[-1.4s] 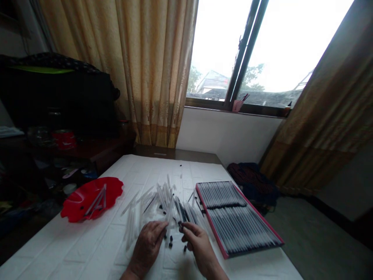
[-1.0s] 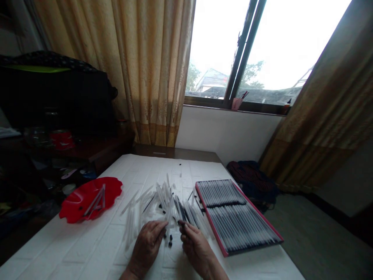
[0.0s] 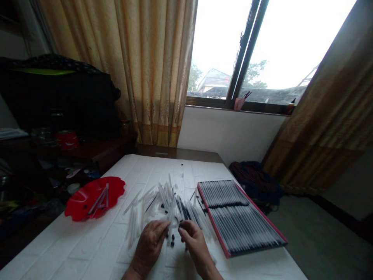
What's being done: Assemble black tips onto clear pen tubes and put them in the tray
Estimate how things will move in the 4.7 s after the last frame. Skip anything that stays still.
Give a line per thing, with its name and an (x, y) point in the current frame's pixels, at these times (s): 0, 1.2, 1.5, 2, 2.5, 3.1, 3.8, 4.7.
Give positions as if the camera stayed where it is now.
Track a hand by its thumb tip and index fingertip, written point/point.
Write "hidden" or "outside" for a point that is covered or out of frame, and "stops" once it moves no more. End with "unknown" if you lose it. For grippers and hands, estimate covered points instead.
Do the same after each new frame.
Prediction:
right hand: (177, 229)/(179, 225) (178, 227)/(174, 227) (178, 228)/(175, 227) (178, 225)/(179, 238) (179, 228)/(178, 233) (180, 230)/(178, 231) (180, 228)/(178, 237) (189, 225)/(185, 226)

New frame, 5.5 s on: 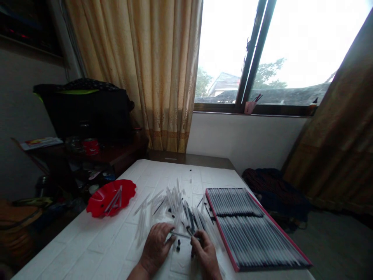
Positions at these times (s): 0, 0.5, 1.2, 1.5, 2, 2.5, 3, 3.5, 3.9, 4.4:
clear pen tube: (182, 236) (184, 226) (182, 228) (182, 231) (177, 233) (180, 241) (180, 235) (176, 225) stops
left hand: (174, 235)/(176, 229) (147, 231)/(148, 224) (144, 236)/(148, 230) (145, 231)/(148, 227) (160, 233)/(161, 227) (167, 235)/(169, 232) (172, 215)/(172, 216) (171, 210)/(171, 211) (172, 210)/(172, 212) (173, 211)/(173, 213)
right hand: (192, 236)/(193, 240) (193, 236)/(190, 229) (192, 237)/(189, 230) (191, 237)/(188, 232) (188, 241)/(185, 235) (190, 246)/(187, 243) (185, 243)/(181, 243) (181, 234)/(180, 240) stops

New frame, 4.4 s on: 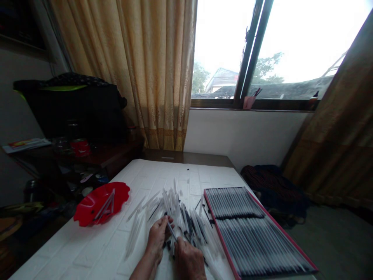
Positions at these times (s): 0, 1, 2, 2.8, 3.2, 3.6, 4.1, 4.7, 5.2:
clear pen tube: (173, 233) (186, 225) (277, 227) (267, 227) hidden hidden hidden hidden hidden
clear pen tube: hidden hidden hidden hidden hidden (200, 232) (202, 228) (186, 236) (174, 227)
left hand: (169, 216)/(169, 218) (158, 219)/(163, 213) (158, 221)/(161, 210) (158, 221)/(162, 211) (159, 221)/(162, 211) (159, 221)/(162, 211) (166, 226)/(167, 217) (175, 243)/(177, 234) (170, 237)/(171, 227)
right hand: (177, 241)/(176, 248) (193, 235)/(188, 229) (286, 242)/(283, 239) (278, 240)/(272, 238) (221, 236)/(217, 236) (205, 243)/(205, 244) (211, 237)/(208, 239) (199, 243)/(195, 247) (202, 251)/(199, 251)

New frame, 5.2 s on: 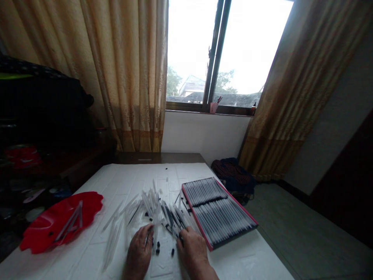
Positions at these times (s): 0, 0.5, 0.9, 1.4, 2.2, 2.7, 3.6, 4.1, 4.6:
clear pen tube: (156, 225) (157, 226) (158, 227) (158, 227) (163, 231) (162, 231) (167, 233) stops
thin black ink refill: (179, 230) (186, 218) (182, 222) (178, 224) (174, 230) hidden hidden hidden hidden
black pen tip: (173, 252) (173, 252) (173, 252) (173, 252) (173, 252) (173, 252) (179, 237) (178, 236) (177, 234)
left hand: (152, 235)/(153, 225) (153, 235)/(154, 226) (153, 234)/(154, 226) (152, 233)/(154, 226) (156, 236)/(159, 229) (156, 236)/(158, 228) (157, 238)/(161, 231) stops
right hand: (183, 239)/(181, 240) (194, 223)/(192, 224) (200, 220)/(198, 224) (198, 222)/(197, 225) (190, 226)/(187, 230) (179, 253)/(170, 249) (180, 237)/(179, 234) (180, 234)/(180, 231) (175, 234)/(176, 232)

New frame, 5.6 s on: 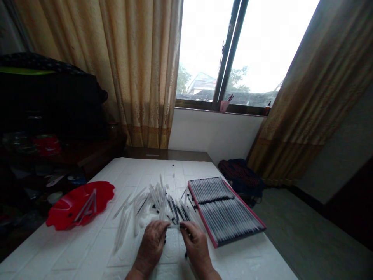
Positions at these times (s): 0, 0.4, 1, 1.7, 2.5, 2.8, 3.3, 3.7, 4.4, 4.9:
clear pen tube: (174, 226) (174, 226) (175, 227) (176, 227) (176, 230) (177, 231) (174, 231) (178, 225) (172, 231) (171, 233)
left hand: (163, 230)/(170, 224) (163, 231)/(172, 224) (164, 232)/(173, 224) (164, 233)/(173, 226) (168, 233)/(174, 228) (167, 232)/(174, 228) (165, 230)/(169, 222) (150, 219)/(155, 216) (156, 224)/(158, 220) (160, 225)/(160, 220)
right hand: (181, 227)/(178, 224) (181, 227)/(178, 229) (183, 229)/(180, 227) (184, 226)/(182, 235) (182, 232)/(181, 228) (183, 232)/(179, 232) (181, 233)/(178, 231) (187, 232)/(182, 227) (183, 239)/(177, 233) (180, 242)/(175, 238)

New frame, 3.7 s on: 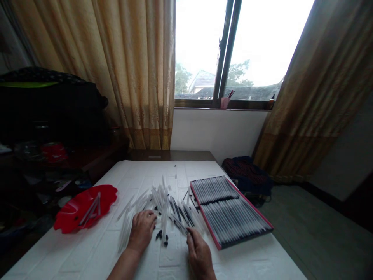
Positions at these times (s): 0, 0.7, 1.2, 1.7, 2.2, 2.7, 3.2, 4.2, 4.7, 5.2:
clear pen tube: (180, 226) (174, 233) (172, 235) (172, 229) (174, 224) (177, 224) (176, 222) (228, 212) (226, 212) hidden
left hand: (153, 220)/(157, 218) (158, 226)/(160, 222) (161, 227)/(162, 222) (163, 216)/(165, 215) (168, 211)/(169, 211) (173, 209)/(173, 211) (164, 217)/(164, 214) (157, 231)/(156, 225) (156, 229)/(156, 225) (152, 228)/(153, 224)
right hand: (188, 234)/(185, 228) (184, 241)/(179, 235) (182, 244)/(177, 240) (181, 243)/(176, 240) (178, 234)/(177, 240) (180, 233)/(179, 240) (184, 227)/(180, 234) (233, 218)/(231, 216) (232, 217)/(230, 218) (188, 224)/(187, 227)

